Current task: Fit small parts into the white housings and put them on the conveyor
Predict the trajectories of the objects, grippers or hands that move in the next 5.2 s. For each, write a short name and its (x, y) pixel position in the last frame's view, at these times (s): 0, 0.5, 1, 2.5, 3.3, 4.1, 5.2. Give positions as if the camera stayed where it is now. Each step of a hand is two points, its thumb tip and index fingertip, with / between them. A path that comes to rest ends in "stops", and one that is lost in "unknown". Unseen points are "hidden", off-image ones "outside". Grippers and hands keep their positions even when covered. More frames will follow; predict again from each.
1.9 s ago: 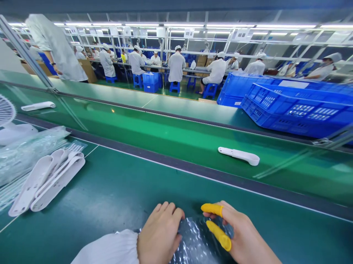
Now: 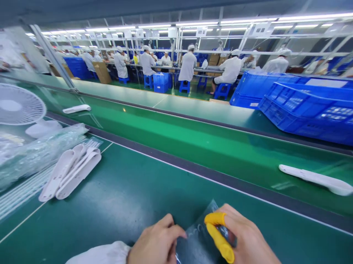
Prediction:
white plastic housing: (57, 175) (64, 161) (150, 199) (178, 223) (181, 221) (206, 151) (265, 160)
clear plastic sheet of small parts: (200, 236) (152, 253) (152, 253) (152, 253) (152, 253) (152, 253) (206, 245)
left hand: (168, 248)/(188, 239) (86, 172)/(89, 175) (143, 195)/(143, 197) (172, 221)/(175, 223) (172, 219)/(174, 223) (180, 236)/(185, 224) (181, 239)/(198, 237)

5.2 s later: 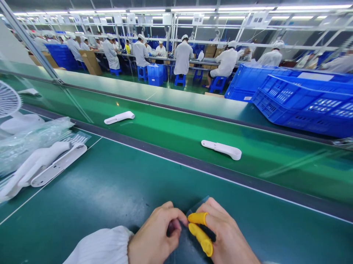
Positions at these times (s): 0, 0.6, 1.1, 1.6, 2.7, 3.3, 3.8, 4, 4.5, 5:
white plastic housing: (120, 117) (120, 117) (120, 117) (146, 126) (179, 195) (181, 198) (182, 200) (183, 200) (183, 196) (187, 175)
left hand: (171, 230)/(188, 227) (169, 224)/(187, 213) (139, 141)/(140, 134) (139, 131)/(136, 130) (162, 203)/(173, 196) (161, 207)/(173, 198) (163, 206)/(173, 197) (163, 210)/(173, 201) (164, 213)/(174, 194) (159, 192)/(164, 168)
right hand: (200, 224)/(193, 234) (204, 217)/(203, 230) (218, 207)/(211, 215) (216, 204)/(209, 208) (214, 210)/(206, 218) (228, 210)/(215, 219) (230, 213)/(216, 219) (233, 212)/(221, 221) (210, 207)/(205, 181) (209, 180)/(210, 166)

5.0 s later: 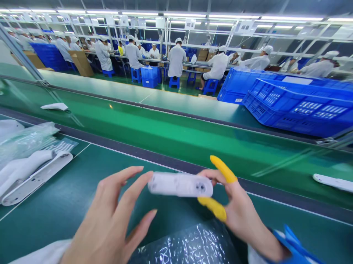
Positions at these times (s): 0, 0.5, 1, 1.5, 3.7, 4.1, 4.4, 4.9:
white plastic housing: (180, 185) (202, 148) (291, 179) stops
white plastic housing: (38, 179) (38, 179) (38, 179) (38, 179) (126, 193) (165, 224) (164, 226) (163, 226)
clear plastic sheet of small parts: (188, 246) (188, 246) (192, 251) (193, 239) (183, 257) stops
left hand: (151, 206)/(155, 179) (178, 239)/(183, 226) (173, 239)/(182, 229) (181, 241)/(186, 238) (117, 190)/(118, 197) (158, 216)/(161, 218) (155, 219)/(158, 222) (154, 220)/(157, 223)
right hand: (203, 189)/(204, 173) (207, 158)/(209, 147) (205, 226)/(202, 238) (201, 240)/(193, 238) (201, 215)/(194, 216) (199, 213)/(198, 228) (198, 219)/(194, 232) (202, 219)/(196, 227)

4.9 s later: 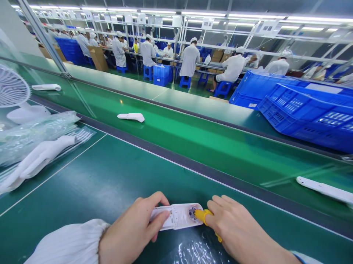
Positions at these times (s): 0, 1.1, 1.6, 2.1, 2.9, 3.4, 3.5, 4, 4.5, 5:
white plastic housing: (176, 216) (180, 218) (214, 148) outside stops
white plastic housing: (131, 117) (131, 117) (131, 117) (167, 129) (160, 184) (160, 184) (160, 184) (160, 184) (160, 184) (159, 180)
clear plastic sheet of small parts: (196, 249) (196, 249) (196, 249) (196, 249) (196, 249) (214, 241) (213, 242) (215, 239) (214, 248) (211, 255)
left hand: (166, 211)/(168, 214) (164, 214)/(165, 219) (150, 144)/(150, 134) (161, 132)/(160, 130) (175, 211)/(176, 205) (190, 239)/(200, 228) (193, 244)/(200, 229) (195, 243)/(209, 244) (193, 247)/(204, 238) (151, 178)/(152, 177)
right hand: (211, 217)/(205, 224) (204, 221)/(192, 196) (223, 158)/(221, 152) (230, 158)/(233, 144) (228, 215)/(219, 212) (223, 238)/(218, 243) (222, 239)/(216, 240) (219, 241)/(213, 244) (233, 237)/(225, 240) (241, 215)/(233, 215)

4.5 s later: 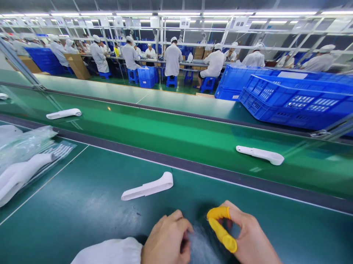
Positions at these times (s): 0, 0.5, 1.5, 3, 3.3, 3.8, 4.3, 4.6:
white plastic housing: (148, 188) (147, 184) (179, 210) (174, 212) (173, 215) (174, 224) (185, 171) (209, 147)
clear plastic sheet of small parts: (201, 242) (198, 250) stops
left hand: (183, 245)/(195, 233) (137, 184)/(139, 183) (172, 205)/(172, 215) (167, 209)/(165, 220) (166, 213)/(165, 224) (169, 221)/(169, 232) (165, 210)/(167, 222) (186, 252)/(189, 232)
right hand: (217, 227)/(210, 232) (223, 205)/(217, 206) (216, 208)/(203, 215) (223, 206)/(229, 222) (221, 208)/(226, 225) (201, 221)/(192, 195) (203, 179)/(204, 162) (218, 153)/(217, 144)

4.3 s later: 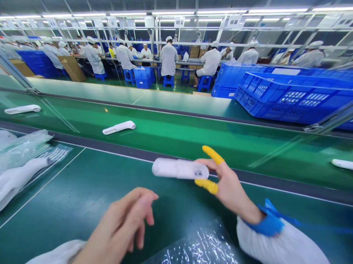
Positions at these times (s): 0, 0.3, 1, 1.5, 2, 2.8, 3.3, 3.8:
white plastic housing: (180, 169) (205, 145) (274, 176) stops
clear plastic sheet of small parts: (196, 247) (196, 247) (202, 243) (197, 237) (189, 220) (184, 225) (158, 250) (165, 237)
left hand: (162, 209)/(164, 220) (184, 249)/(187, 229) (183, 242)/(188, 220) (189, 224)/(186, 231) outside/(156, 246) (135, 248)/(132, 245) (147, 234)/(143, 233) (148, 221)/(149, 229)
right hand: (199, 177)/(200, 160) (214, 150)/(213, 142) (205, 214)/(203, 206) (206, 208)/(201, 207) (222, 181)/(223, 177) (245, 177)/(243, 176) (181, 233)/(174, 234) (181, 230)/(170, 219)

